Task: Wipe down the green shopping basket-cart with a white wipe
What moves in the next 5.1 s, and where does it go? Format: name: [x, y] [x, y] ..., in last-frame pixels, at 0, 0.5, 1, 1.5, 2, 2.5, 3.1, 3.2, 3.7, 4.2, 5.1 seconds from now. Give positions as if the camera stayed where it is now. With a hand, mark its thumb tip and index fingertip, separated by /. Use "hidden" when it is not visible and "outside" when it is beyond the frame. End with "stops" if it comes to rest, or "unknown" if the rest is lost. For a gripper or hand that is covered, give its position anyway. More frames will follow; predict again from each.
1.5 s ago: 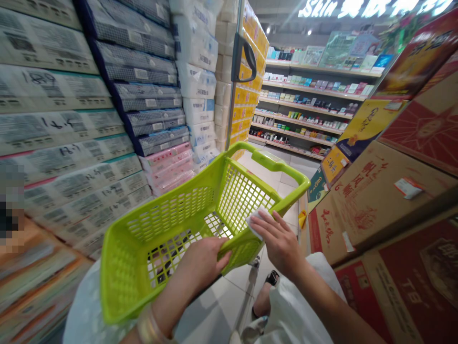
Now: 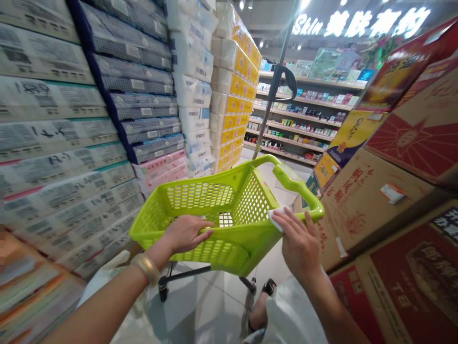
green shopping basket-cart: [218, 218] [219, 209] [218, 209] [213, 213] [211, 215] [205, 216] [202, 220] [201, 220] [201, 221] stops
white wipe: [278, 217] [259, 224] [285, 221] [310, 230] [296, 235] [277, 246] [308, 240] [296, 245] [284, 251] [278, 251] [299, 242]
left hand: [213, 230]/[214, 227] [233, 232]/[240, 213] [258, 218]/[258, 228] [254, 230]/[253, 241] [249, 229]/[250, 239] [242, 233]/[243, 242] [237, 237]/[240, 247] [236, 238]/[240, 248] [235, 240]/[239, 249] [234, 243]/[237, 252] [234, 244]/[238, 252]
right hand: [288, 228]/[271, 217] [269, 234]/[254, 226] [288, 229]/[274, 219] [308, 247]/[292, 233] [300, 252]/[285, 238] [293, 263]/[276, 252] [306, 257]/[297, 245] [299, 261]/[289, 250] [292, 264]/[280, 256] [288, 264]/[273, 256] [301, 261]/[286, 251]

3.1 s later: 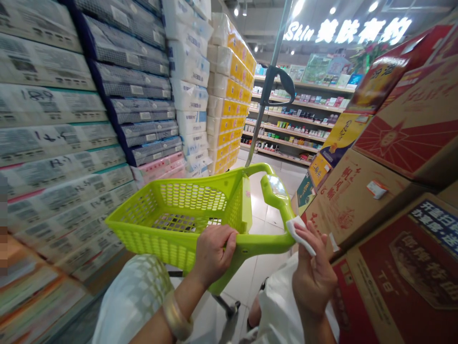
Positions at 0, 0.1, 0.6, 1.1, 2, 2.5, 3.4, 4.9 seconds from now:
white wipe: [298, 232] [288, 238] [277, 244] [272, 243] [290, 234] [281, 244] [273, 271] [283, 247]
left hand: [234, 233]/[237, 243] [233, 234]/[236, 243] [232, 235]/[236, 245] [231, 238]/[234, 247] [231, 239]/[235, 247] [230, 241]/[234, 249] [224, 248]/[229, 258] [218, 252]/[223, 264]
right hand: [297, 248]/[289, 238] [291, 252]/[282, 242] [284, 255]/[273, 248] [281, 255]/[267, 248] [292, 252]/[279, 243] [289, 259]/[277, 252] [289, 286]/[277, 281] [295, 264]/[283, 262]

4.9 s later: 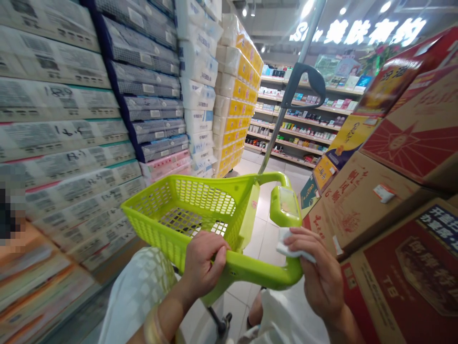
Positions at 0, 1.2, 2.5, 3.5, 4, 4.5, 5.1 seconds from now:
green shopping basket-cart: [208, 219] [216, 212] [214, 210] [216, 205] stops
white wipe: [288, 245] [255, 225] [234, 220] [246, 233] [239, 249] [259, 243] [242, 237]
left hand: [224, 246]/[228, 258] [264, 268]/[252, 251] [239, 267]/[225, 259] [227, 254]/[213, 250] stops
right hand: [300, 262]/[288, 259] [271, 239]/[252, 240] [246, 214]/[235, 222] [259, 244]/[243, 233] [256, 261]/[243, 245] [265, 259]/[257, 243] [255, 252]/[240, 233]

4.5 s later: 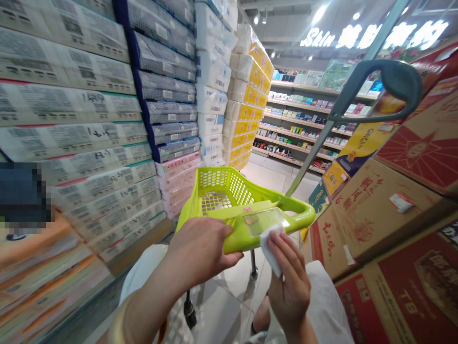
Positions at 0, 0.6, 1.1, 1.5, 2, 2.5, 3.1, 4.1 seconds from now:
white wipe: [270, 245] [254, 238] [244, 229] [236, 222] [240, 213] [257, 206] [248, 229] [264, 241]
right hand: [276, 261]/[269, 244] [266, 253]/[253, 234] [260, 237]/[244, 225] [244, 222]/[230, 225] [246, 211]/[238, 220] [259, 205]/[252, 213] [264, 239]/[241, 228] [272, 259]/[261, 242]

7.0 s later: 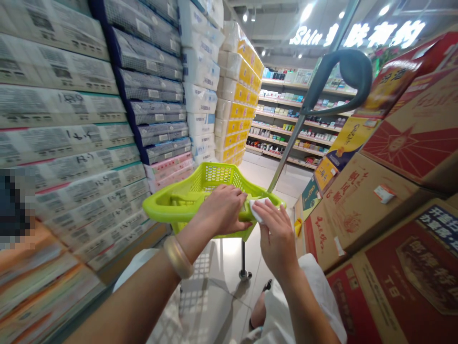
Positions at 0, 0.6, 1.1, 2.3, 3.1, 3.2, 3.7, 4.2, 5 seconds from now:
white wipe: [260, 208] [273, 211] [266, 222] [291, 243] [280, 236] [281, 231] [252, 235] [262, 234] [287, 254]
left hand: [251, 224]/[245, 203] [242, 209]/[242, 198] [233, 208]/[238, 206] [228, 218]/[235, 211] [228, 220]/[235, 212] [228, 219]/[234, 213] [228, 220]/[234, 213] stops
right hand: [266, 218]/[253, 208] [278, 221]/[266, 209] [273, 234]/[259, 222] [287, 250]/[289, 235] [283, 246]/[276, 234] [284, 242]/[275, 230] [263, 244]/[251, 235] [270, 246]/[255, 234] [284, 259]/[282, 246]

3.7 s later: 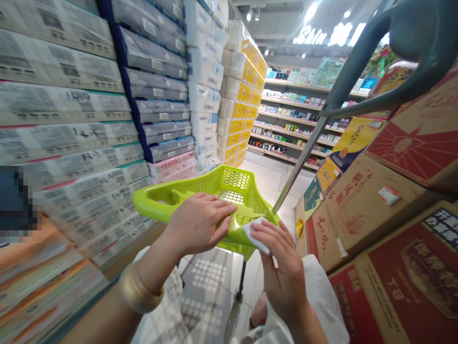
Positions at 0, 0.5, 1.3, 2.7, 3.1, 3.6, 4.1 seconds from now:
white wipe: [255, 234] [266, 233] [290, 253] [275, 254] [259, 251] [252, 253] [246, 236]
left hand: [232, 219]/[238, 212] [231, 222]/[237, 214] [229, 221]/[237, 213] [214, 227]/[227, 219] [217, 205]/[229, 189] [234, 226]/[240, 211] [230, 234]/[236, 224]
right hand: [267, 243]/[255, 234] [274, 246]/[259, 233] [287, 259]/[285, 246] [279, 259]/[266, 253] [258, 267]/[247, 257] [251, 259]/[246, 245] [242, 242]/[240, 229]

